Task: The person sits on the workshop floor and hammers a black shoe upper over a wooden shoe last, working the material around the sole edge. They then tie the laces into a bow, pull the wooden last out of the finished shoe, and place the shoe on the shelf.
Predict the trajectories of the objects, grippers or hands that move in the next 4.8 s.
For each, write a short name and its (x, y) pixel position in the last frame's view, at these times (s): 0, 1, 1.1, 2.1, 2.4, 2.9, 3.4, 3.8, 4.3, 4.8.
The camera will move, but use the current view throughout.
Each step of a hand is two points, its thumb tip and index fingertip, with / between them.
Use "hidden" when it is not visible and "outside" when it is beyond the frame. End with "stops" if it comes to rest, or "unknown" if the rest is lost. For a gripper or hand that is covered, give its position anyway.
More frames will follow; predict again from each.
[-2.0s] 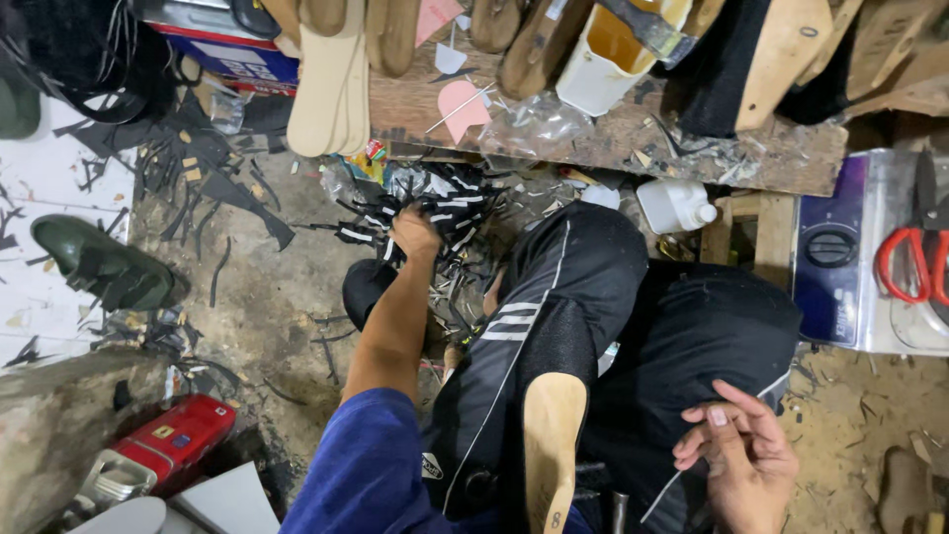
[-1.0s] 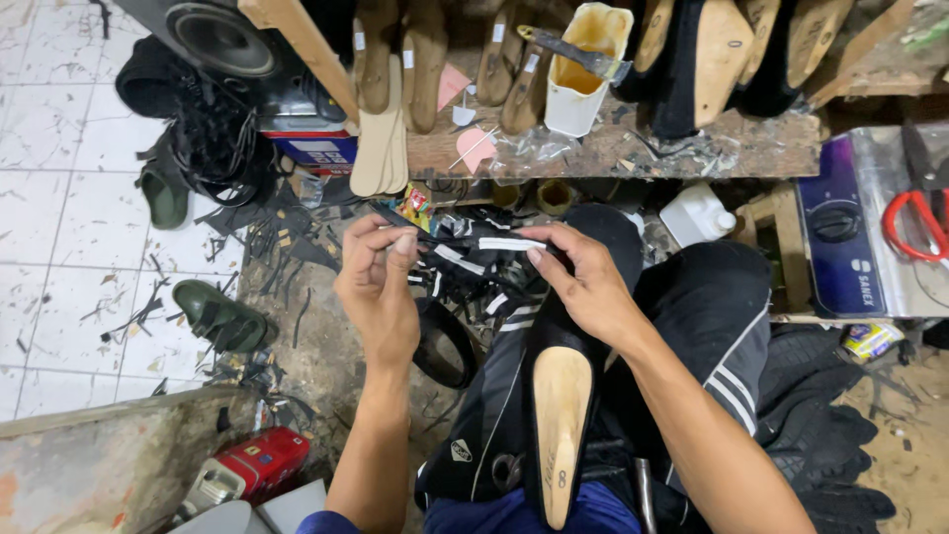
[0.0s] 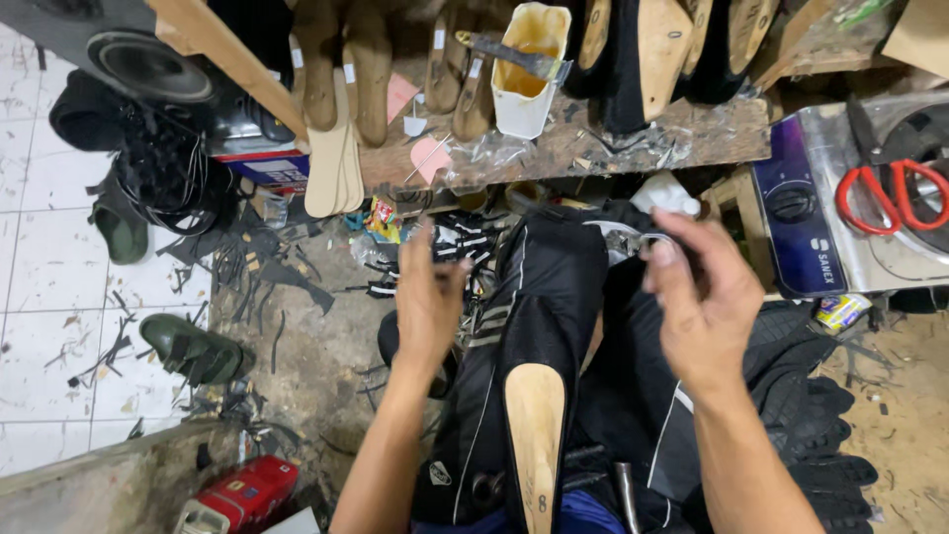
black ruffled strap with buckle: (596, 245) (576, 335) (576, 345) (556, 313) (567, 331) (555, 347) (541, 359) (555, 364) (582, 366) (580, 358)
left hand: (466, 270)/(446, 233) (523, 317)/(522, 291) (545, 347)/(537, 301) (511, 300)/(512, 275) (519, 315)/(525, 300) (496, 336)/(501, 336) (496, 350)/(495, 349) (510, 353)/(509, 349) (534, 351)/(537, 345) (528, 344)/(529, 345)
right hand: (656, 249)/(652, 223) (640, 320)/(635, 321) (630, 324)/(623, 321) (606, 339)/(599, 334) (625, 332)/(614, 333) (600, 352)/(600, 356) (583, 365)/(587, 370) (598, 367)/(604, 367) (629, 371)/(634, 372) (625, 363)/(626, 368)

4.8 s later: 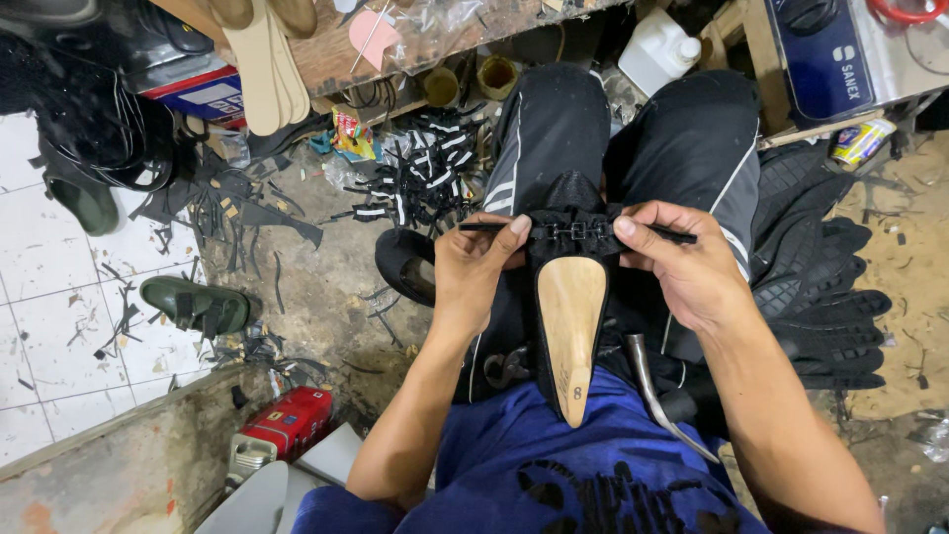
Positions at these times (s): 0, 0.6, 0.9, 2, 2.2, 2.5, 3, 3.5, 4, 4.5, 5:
black shoe on a wooden last: (571, 300) (571, 300) (571, 300) (571, 300) (571, 300) (571, 300) (571, 300) (571, 300) (552, 316) (546, 321) (551, 325)
black ruffled strap with buckle: (575, 231) (574, 250) (574, 255) (578, 253) (577, 256) (577, 254) (578, 253) (580, 253) (538, 269) (527, 289) (521, 299)
left hand: (518, 226)/(520, 229) (516, 247)/(514, 244) (516, 249)/(514, 247) (520, 246)/(520, 247) (516, 244)/(519, 249) (517, 242)/(519, 249) (517, 240)/(517, 248) (519, 241)/(518, 254) (495, 247)/(515, 252) (500, 251)/(525, 260) (538, 255)/(560, 264)
right hand: (625, 227)/(626, 232) (623, 247)/(629, 250) (624, 249)/(630, 250) (634, 248)/(641, 253) (638, 247)/(641, 253) (635, 250)/(637, 253) (635, 248)/(641, 253) (639, 247)/(643, 248) (619, 272)/(621, 276) (614, 300)/(619, 313) (582, 336)/(584, 287)

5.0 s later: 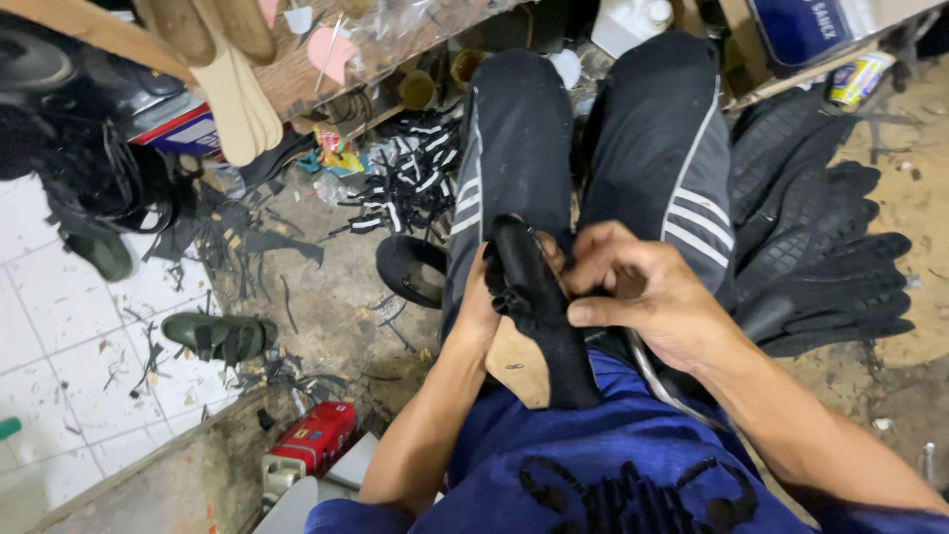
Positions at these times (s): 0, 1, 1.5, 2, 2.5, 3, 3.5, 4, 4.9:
black shoe on a wooden last: (537, 314) (628, 299) (642, 314) (644, 329) (681, 288) (579, 91) (593, 91) (583, 93) (570, 134)
black ruffled strap with buckle: (507, 291) (625, 238) (667, 259) (667, 270) (668, 283) (645, 85) (659, 82) (652, 91) (650, 121)
metal hammer with black handle: (660, 386) (660, 386) (660, 386) (660, 386) (660, 386) (684, 374) outside (713, 114) (645, 341)
left hand: (520, 242)/(545, 248) (582, 219)/(582, 231) (604, 251)/(609, 246) (655, 335)/(670, 239) (668, 341)/(654, 229) (575, 147)/(591, 29) (581, 147)/(598, 39) (574, 148)/(590, 41) (460, 184)/(447, 149)
right hand: (572, 322)/(569, 270) (622, 170)/(618, 171) (662, 155)/(661, 205) (719, 275)/(721, 304) (767, 213)/(741, 261) (732, 374)/(690, 312) (948, 249)/(887, 190) (699, 143)/(721, 117) (733, 190)/(711, 212)

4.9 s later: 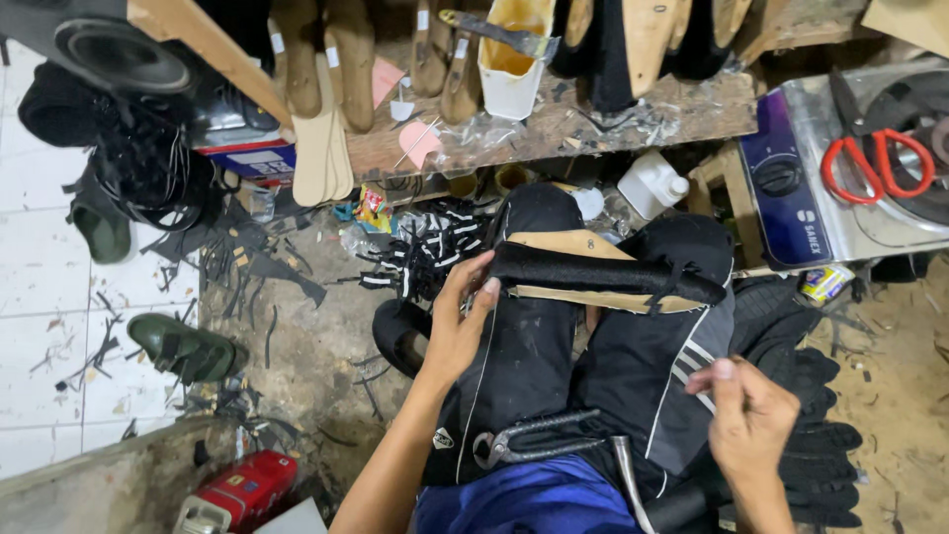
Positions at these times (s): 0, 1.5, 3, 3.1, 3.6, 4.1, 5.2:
black shoe on a wooden last: (601, 274) (600, 321) outside outside outside hidden hidden
black ruffled strap with buckle: (667, 285) (688, 307) hidden hidden hidden hidden hidden
left hand: (497, 285)/(493, 254) (523, 334)/(527, 283) outside (500, 113)/(475, 44) (557, 288)/(543, 234) (560, 289)/(546, 234) (401, 164)/(364, 136)
right hand: (724, 360)/(702, 373) (742, 352)/(698, 369) (696, 325)/(672, 342) (698, 326)/(672, 342) (701, 280)/(675, 307) (667, 269)/(653, 289) (671, 270)/(657, 289)

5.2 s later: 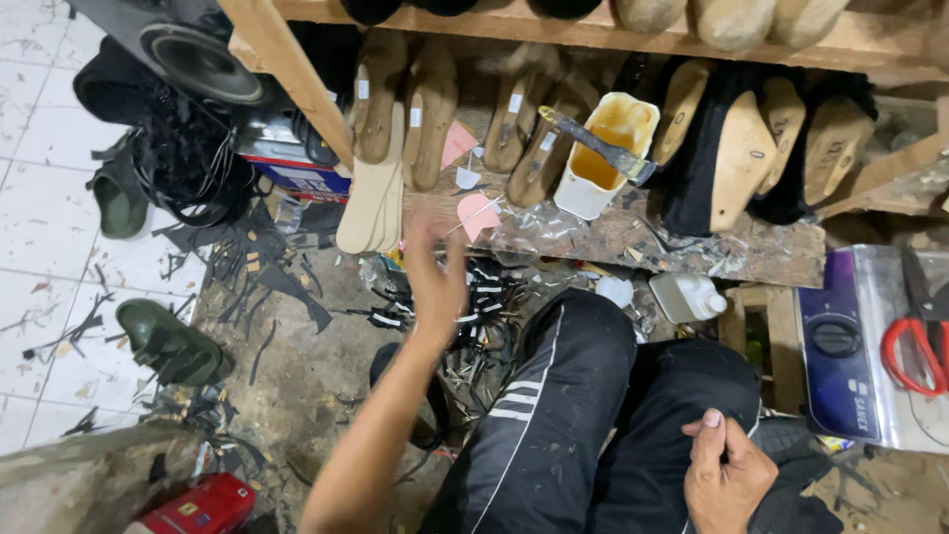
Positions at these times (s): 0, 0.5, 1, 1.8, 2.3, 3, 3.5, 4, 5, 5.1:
bare wooden shoe last with white label: (430, 116) (424, 109) (548, 336) (666, 418) (664, 401) (668, 403) (673, 410) (666, 404) stops
left hand: (459, 234)/(428, 199) (427, 115)/(418, 106) (531, 405)/(512, 312) (558, 338)/(566, 323) (561, 344)/(555, 332) (571, 350)/(564, 333) (499, 385)/(502, 378) (431, 312)/(433, 300) (572, 346)/(579, 326) (575, 343)/(580, 322)
right hand: (712, 411)/(691, 424) (714, 403)/(693, 420) (629, 440)/(628, 400) (710, 473)/(724, 434) (724, 432)/(765, 408) (734, 441)/(773, 433) (740, 453)/(782, 440) (731, 448)/(772, 434) (876, 350)/(906, 319) outside

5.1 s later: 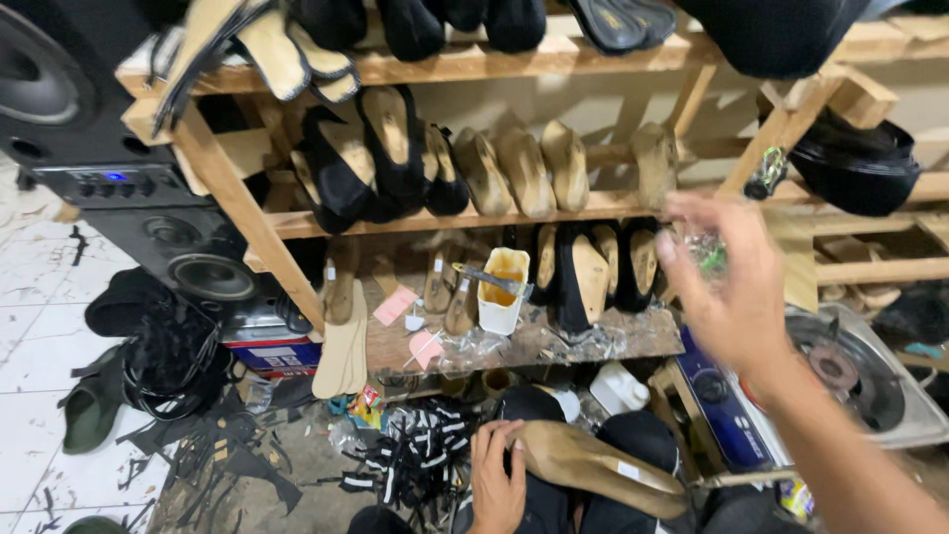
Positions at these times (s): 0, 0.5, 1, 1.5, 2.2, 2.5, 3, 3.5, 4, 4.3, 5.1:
bare wooden shoe last with white label: (593, 466) (582, 453) (586, 452) (556, 453) (567, 498) (555, 503) (536, 499) (502, 452) (500, 449) (500, 448) (496, 440)
black insole with gold logo: (623, 21) outside outside (465, 449) (503, 488) (505, 474) (484, 415) hidden hidden hidden hidden
left hand: (517, 444)/(517, 425) (511, 441)/(509, 420) (507, 437)/(502, 415) (456, 422)/(468, 390) (474, 472)/(495, 433) (488, 470)/(515, 430) (509, 455)/(531, 439) (450, 404)/(507, 395) (448, 400)/(509, 392) (447, 401)/(505, 391) (449, 393)/(511, 384)
right hand: (671, 246)/(683, 219) (582, 20)/outside outside (558, 487)/(569, 394) outside/(584, 523) outside outside/(574, 524) outside/(562, 499) outside/(560, 499) outside/(561, 499) outside/(557, 499)

